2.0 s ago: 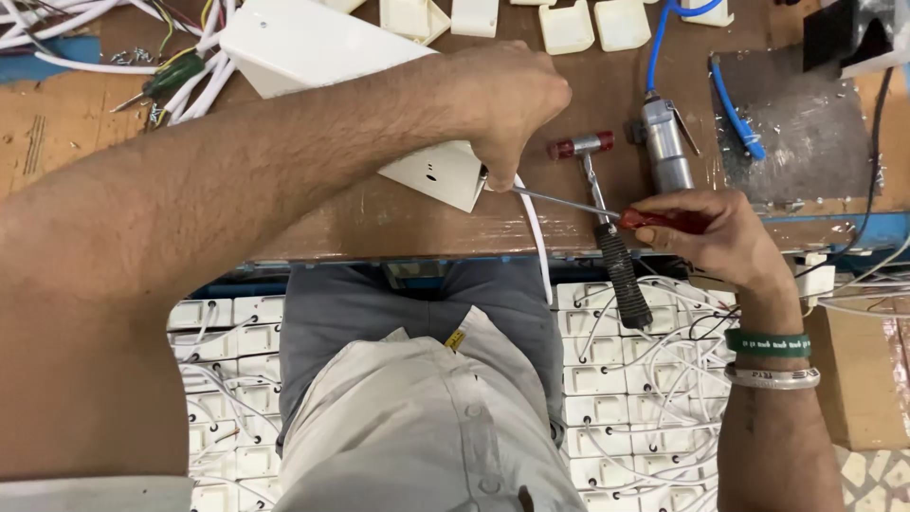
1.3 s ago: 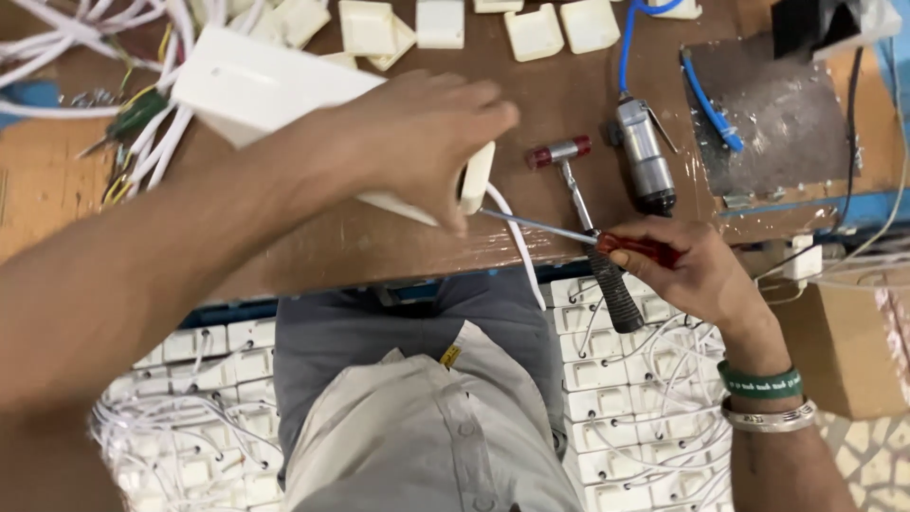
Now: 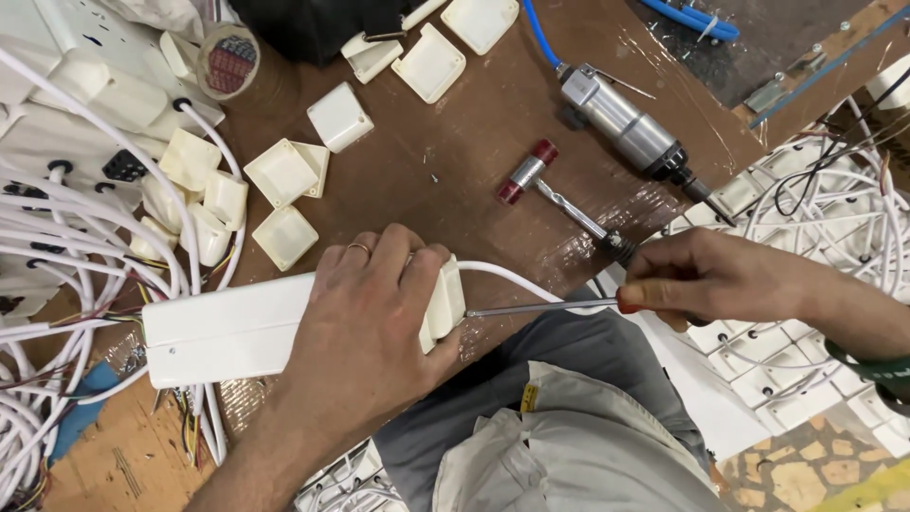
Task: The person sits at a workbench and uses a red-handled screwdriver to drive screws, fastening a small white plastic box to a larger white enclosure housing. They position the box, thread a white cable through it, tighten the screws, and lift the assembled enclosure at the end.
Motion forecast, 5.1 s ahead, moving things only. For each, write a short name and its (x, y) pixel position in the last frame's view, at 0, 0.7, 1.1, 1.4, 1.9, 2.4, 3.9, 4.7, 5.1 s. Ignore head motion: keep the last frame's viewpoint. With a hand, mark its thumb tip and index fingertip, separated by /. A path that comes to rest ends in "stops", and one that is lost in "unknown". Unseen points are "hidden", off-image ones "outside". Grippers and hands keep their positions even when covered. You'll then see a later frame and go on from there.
red-handled screwdriver: (597, 303) (590, 308) (594, 297) (594, 303) (583, 320) (577, 313) (558, 271) (556, 258) (565, 258)
large white enclosure with cable: (289, 324) (288, 321) (292, 310) (289, 309) (290, 311) (278, 303) (288, 294) (290, 305) (301, 297)
small white plastic box cover: (444, 300) (441, 304) (447, 298) (439, 294) (431, 304) (431, 304) (414, 293) (413, 320) (420, 313)
left hand: (455, 325)/(432, 259) (456, 322)/(427, 260) (452, 318)/(430, 256) (474, 304)/(421, 227) (401, 363)/(322, 261) (395, 357)/(307, 265) (414, 340)/(399, 258) (412, 349)/(393, 298) (414, 342)/(388, 287)
right hand: (632, 301)/(635, 322) (638, 323)/(637, 300) (631, 316)/(641, 286) (650, 334)/(645, 303) (623, 339)/(626, 306) (618, 338)/(617, 313) (599, 273)/(577, 256) (595, 251)/(576, 239) (604, 257)/(590, 240)

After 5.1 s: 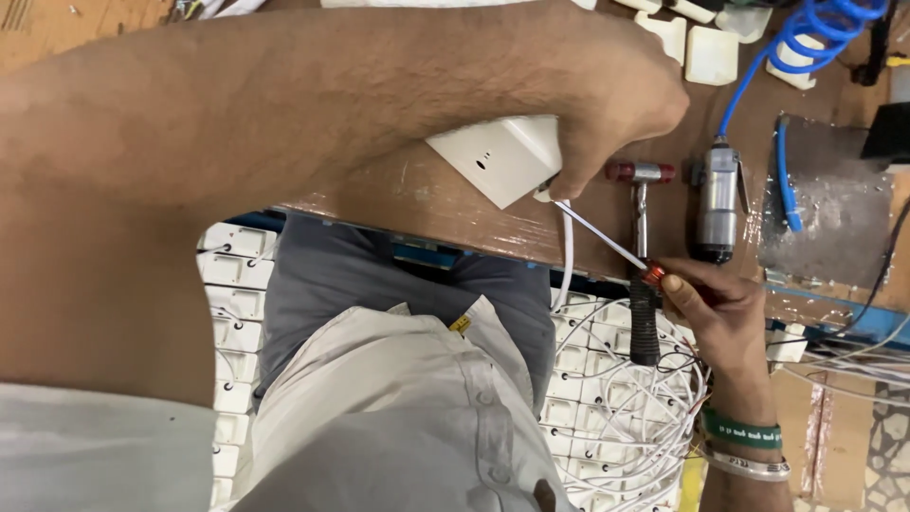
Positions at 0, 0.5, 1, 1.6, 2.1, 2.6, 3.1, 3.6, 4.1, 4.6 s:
red-handled screwdriver: (636, 262) (627, 256) (629, 255) (629, 262) (624, 266) (624, 257) (590, 257) (579, 274) (573, 265) (595, 269)
large white enclosure with cable: (452, 78) (445, 77) (448, 77) (464, 92) (460, 95) (450, 80) (447, 71) stops
small white plastic box cover: (552, 185) (553, 185) (555, 184) (573, 178) (570, 183) (564, 168) (555, 178) stops
left hand: (547, 195)/(581, 139) (550, 199)/(604, 138) (548, 205)/(603, 144) (506, 181)/(598, 148) (499, 190)/(573, 144) (539, 167)/(606, 113) (538, 276)/(531, 256) (551, 234)/(560, 253) (547, 230)/(557, 242) (536, 224)/(555, 216)
right hand: (668, 284)/(666, 266) (674, 282)/(675, 256) (676, 278)/(671, 258) (667, 295)/(675, 267) (674, 289)/(659, 280) (659, 302)/(661, 272) (643, 295)/(631, 299) (675, 315)/(643, 332) (652, 327)/(629, 295) (659, 323)/(611, 352)

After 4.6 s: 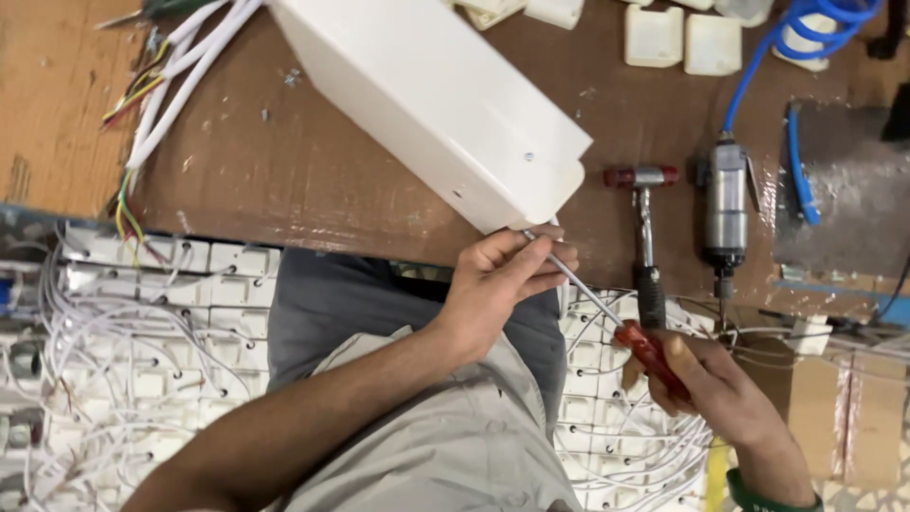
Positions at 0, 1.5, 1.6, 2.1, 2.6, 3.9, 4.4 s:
red-handled screwdriver: (611, 316) (600, 326) (599, 331) (582, 201) (596, 141) stops
left hand: (541, 248)/(559, 236) (554, 246)/(576, 233) (555, 252)/(575, 243) (554, 265)/(565, 265) (519, 268)/(530, 261) (478, 248)/(501, 254) (492, 246)/(506, 264)
right hand: (674, 339)/(625, 366) (596, 390)/(594, 369) (600, 396)/(598, 376) (583, 247)/(606, 206) (511, 238)/(580, 177) (542, 250)/(586, 188) (550, 261)/(573, 229)

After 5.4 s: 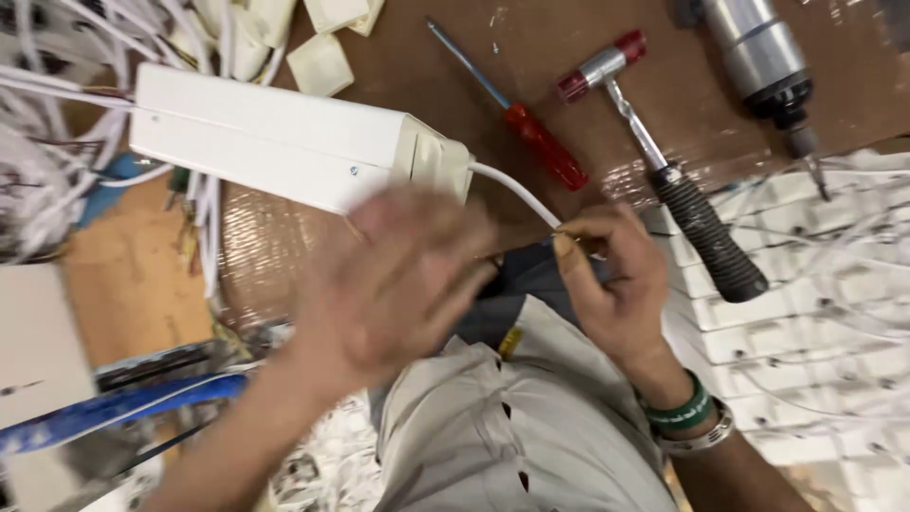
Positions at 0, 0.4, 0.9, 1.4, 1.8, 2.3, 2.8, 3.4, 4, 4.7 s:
red-handled screwdriver: (512, 110) (512, 110) (512, 110) (512, 110) (512, 110) (512, 110) (512, 110) (512, 110) (512, 110) (495, 103)
large white enclosure with cable: (277, 142) (289, 116) (320, 114) (315, 102) (300, 104) (268, 106) (268, 106) (268, 106) (268, 106) (277, 141)
small white plastic box cover: (438, 168) (434, 161) (413, 137) (413, 123) (406, 120) (401, 150) (382, 142) (374, 107) (374, 102) (409, 161)
small metal screw: (557, 232) (531, 214) (496, 191) (494, 193) (485, 185) hidden hidden (494, 184) (500, 185) (512, 42)
left hand: (469, 247)/(472, 215) (429, 199)/(479, 82) (396, 183)/(456, 49) (387, 182)/(451, 44) (383, 180)/(444, 33) (389, 202)/(442, 39) (370, 197)/(406, 14) (362, 182)/outside (355, 176)/outside (421, 208)/(402, 58)
right hand: (557, 245)/(563, 233) (497, 213)/(483, 210) (502, 201)/(499, 202) (502, 202)/(499, 203) (496, 188)/(493, 189) (498, 188)/(484, 198) (498, 176)/(489, 181) (503, 185)/(498, 188) (512, 188)/(503, 189) (520, 61)/(522, 12)

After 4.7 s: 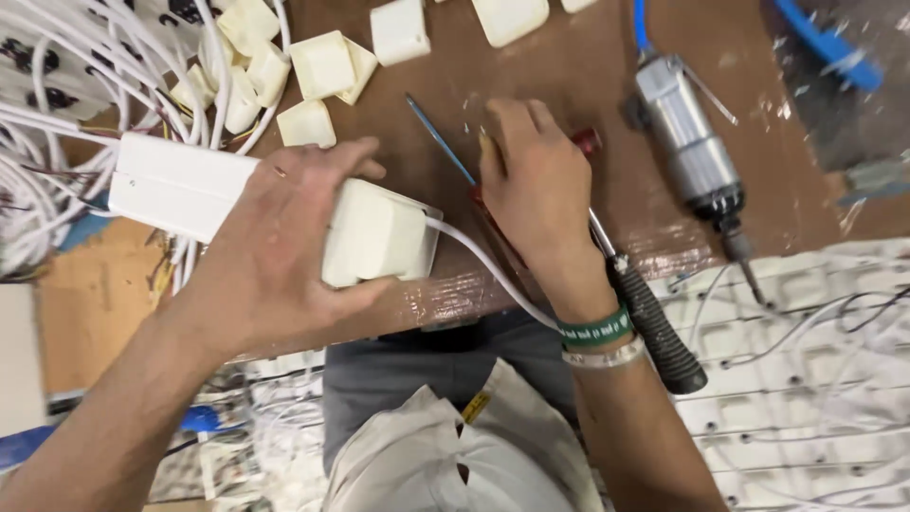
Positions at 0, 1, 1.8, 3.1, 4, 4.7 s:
red-handled screwdriver: (469, 179) (592, 296) (593, 302) (614, 300) (590, 284) (606, 272)
large white enclosure with cable: (253, 203) (261, 208) (275, 201) (288, 201) stops
small white plastic box cover: (377, 236) (355, 266) (358, 267) (337, 267) stops
left hand: (386, 284)/(369, 148) (386, 293)/(329, 181) (394, 282)/(332, 202) (453, 273)/(473, 267) (424, 257)/(449, 237) (426, 253)/(449, 240)
right hand: (490, 148)/(492, 106) (615, 347)/(613, 295) (605, 345)/(609, 305) (665, 369)/(698, 294) (645, 329)/(648, 286) (624, 332)/(635, 289)

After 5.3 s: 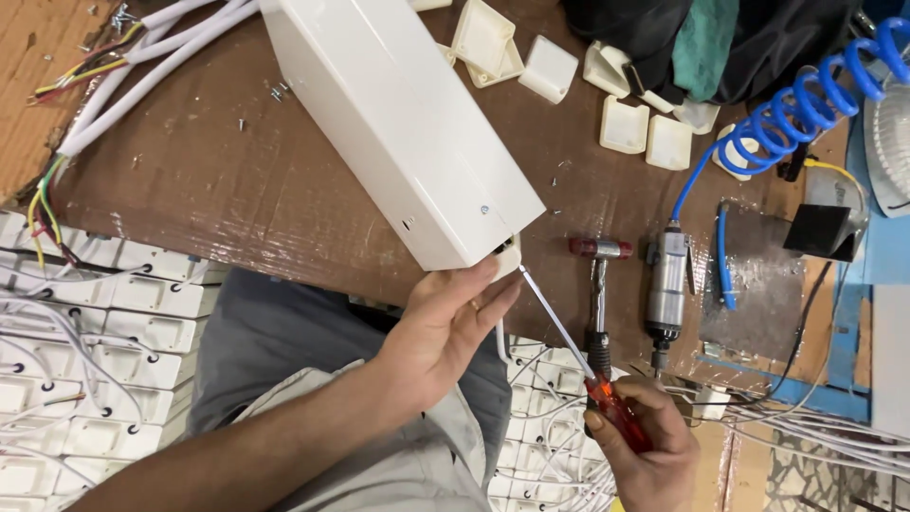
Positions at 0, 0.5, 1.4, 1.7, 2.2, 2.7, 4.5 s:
red-handled screwdriver: (587, 370) (611, 377) (580, 290) (568, 253) (562, 238) stops
small white plastic box cover: (502, 262) (521, 272) (536, 291) (544, 303) (549, 319) (556, 363) (897, 349)
left hand: (481, 273)/(492, 255) (518, 315)/(502, 270) (534, 340)/(513, 256) (532, 351)/(518, 265) (496, 358)/(503, 293) (469, 363)/(497, 306) (393, 318)/(409, 287)
right hand: (589, 424)/(615, 391) (614, 432)/(628, 398) (578, 332)/(590, 315) (560, 306)/(595, 284) (562, 349)/(584, 291) (558, 411)/(580, 350) (753, 307)/(766, 307)

